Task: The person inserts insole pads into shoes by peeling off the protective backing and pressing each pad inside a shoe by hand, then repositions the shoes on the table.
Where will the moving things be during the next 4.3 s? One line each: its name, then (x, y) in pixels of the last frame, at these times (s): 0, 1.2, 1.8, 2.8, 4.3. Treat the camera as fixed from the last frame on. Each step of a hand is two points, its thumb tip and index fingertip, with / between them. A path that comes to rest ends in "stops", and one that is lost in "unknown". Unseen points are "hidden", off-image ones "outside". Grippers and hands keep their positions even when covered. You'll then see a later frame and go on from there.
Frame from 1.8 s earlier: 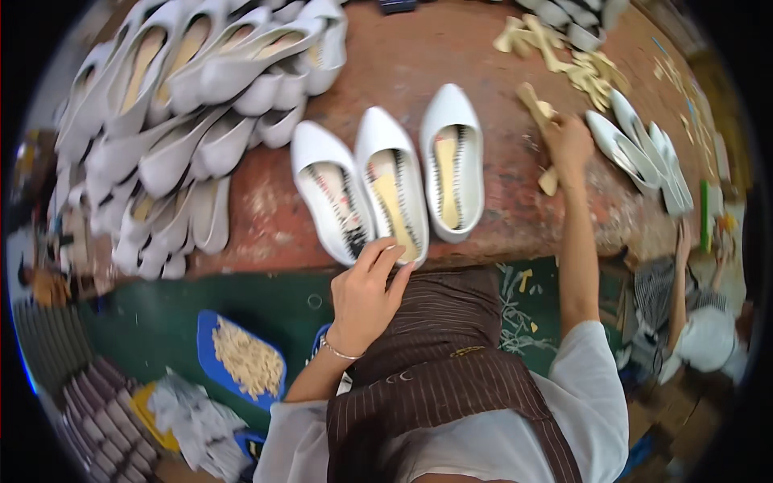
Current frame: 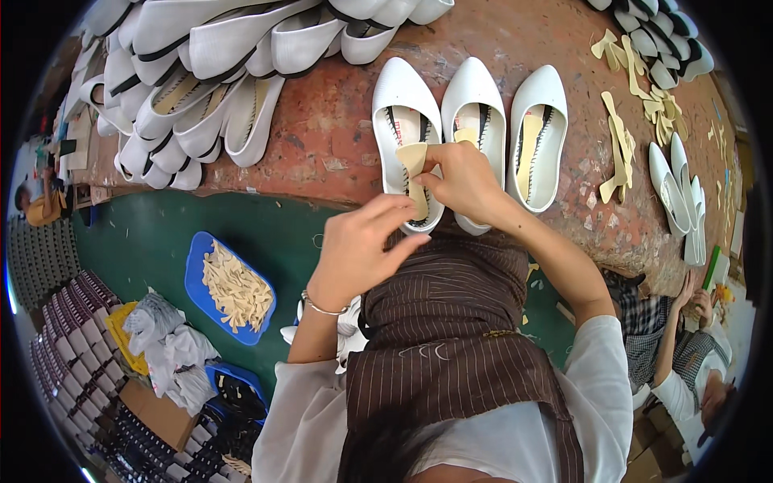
white pointed flat shoe: (407, 139) (407, 139) (407, 139) (412, 146) (577, 40)
white pointed flat shoe: (473, 133) (473, 133) (473, 133) (471, 138) (619, 52)
white pointed flat shoe: (536, 138) (536, 138) (536, 138) (537, 135) (648, 76)
beige insole pad: (467, 145) (467, 145) (467, 145) (473, 160) (622, 61)
beige insole pad: (414, 179) (407, 168) (411, 168) (416, 166) (588, 44)
left hand: (417, 234)/(410, 212) (424, 245)/(413, 225) (425, 244)/(414, 226) (441, 247)/(435, 236) (346, 142)/(341, 142)
right hand: (421, 180)/(421, 170) (408, 135)/(400, 119) (418, 121)/(418, 119) (448, 230)/(465, 186) (604, 58)/(611, 78)

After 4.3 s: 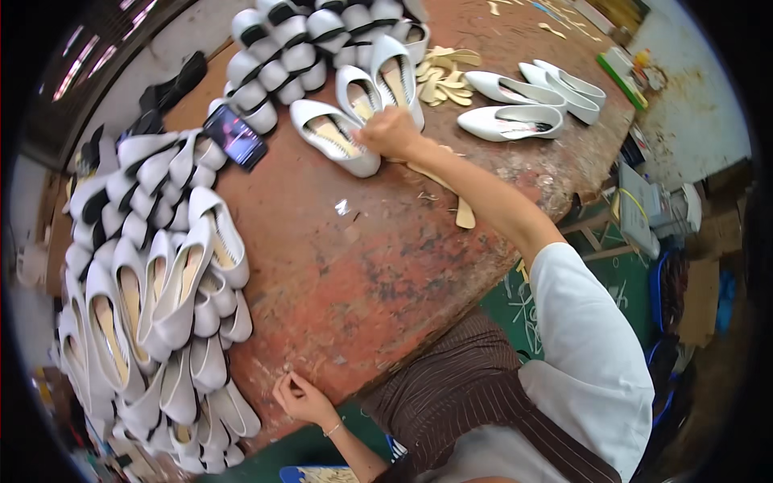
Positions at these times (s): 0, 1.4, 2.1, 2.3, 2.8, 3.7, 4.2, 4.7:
white pointed flat shoe: (361, 99) (377, 108) stops
white pointed flat shoe: (396, 80) (413, 98) stops
white pointed flat shoe: (510, 122) (344, 333) (331, 333) (330, 332) (314, 357) (287, 383) (290, 379) (296, 386)
white pointed flat shoe: (513, 91) (513, 91) (367, 293) (369, 298) (353, 331) (324, 359) stops
white pointed flat shoe: (559, 93) (559, 93) (559, 93) (566, 98) (568, 105) (349, 306) stops
white pointed flat shoe: (572, 81) (572, 81) (572, 81) (577, 86) (581, 97) (412, 278) stops
beige insole pad: hidden hidden hidden hidden hidden hidden (435, 159) (447, 212)
left hand: (292, 374)/(291, 376) (340, 346)/(304, 336) (381, 334)/(365, 340) (373, 349)/(363, 351) (355, 370)/(346, 372) (318, 388)/(314, 391) (333, 378)/(317, 378) (449, 344)/(435, 336)
right hand: (352, 134)/(374, 137) (441, 273)/(434, 263) (580, 104)/(586, 96) (592, 91)/(596, 82) (595, 111)/(593, 107) (406, 284)/(399, 277) (425, 153)/(425, 146) (445, 231)/(436, 222)

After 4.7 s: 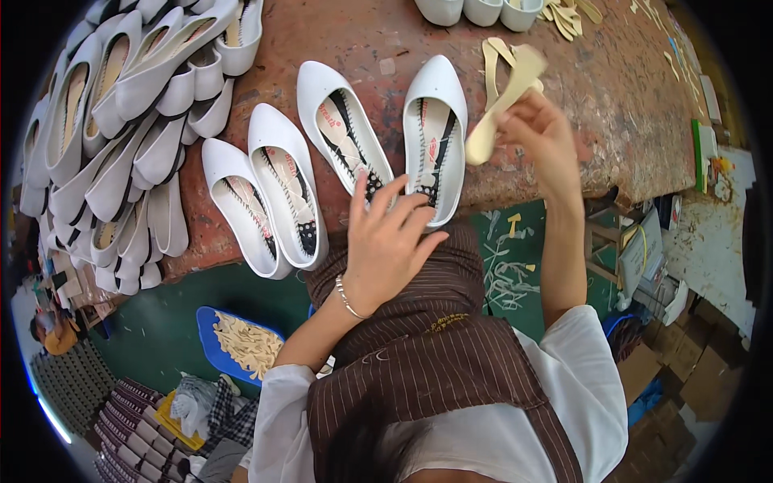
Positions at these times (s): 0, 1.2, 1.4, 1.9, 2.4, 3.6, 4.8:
beige insole pad: (504, 104) (431, 163) (431, 163) (432, 155) stops
beige insole pad: hidden (493, 73) (493, 73) (493, 73) (487, 99) (365, 147) (348, 143)
left hand: (435, 235)/(427, 216) (440, 236)/(427, 227) (440, 235)/(427, 228) (439, 236)/(428, 223) (431, 219)/(431, 179) (349, 204)/(354, 199) (376, 199)/(369, 203)
right hand: (499, 114)/(493, 100) (440, 137)/(448, 130) (439, 134)/(447, 128) (461, 113)/(470, 111) (498, 107)/(494, 93) (366, 106)/(361, 98) (344, 125)/(342, 118)

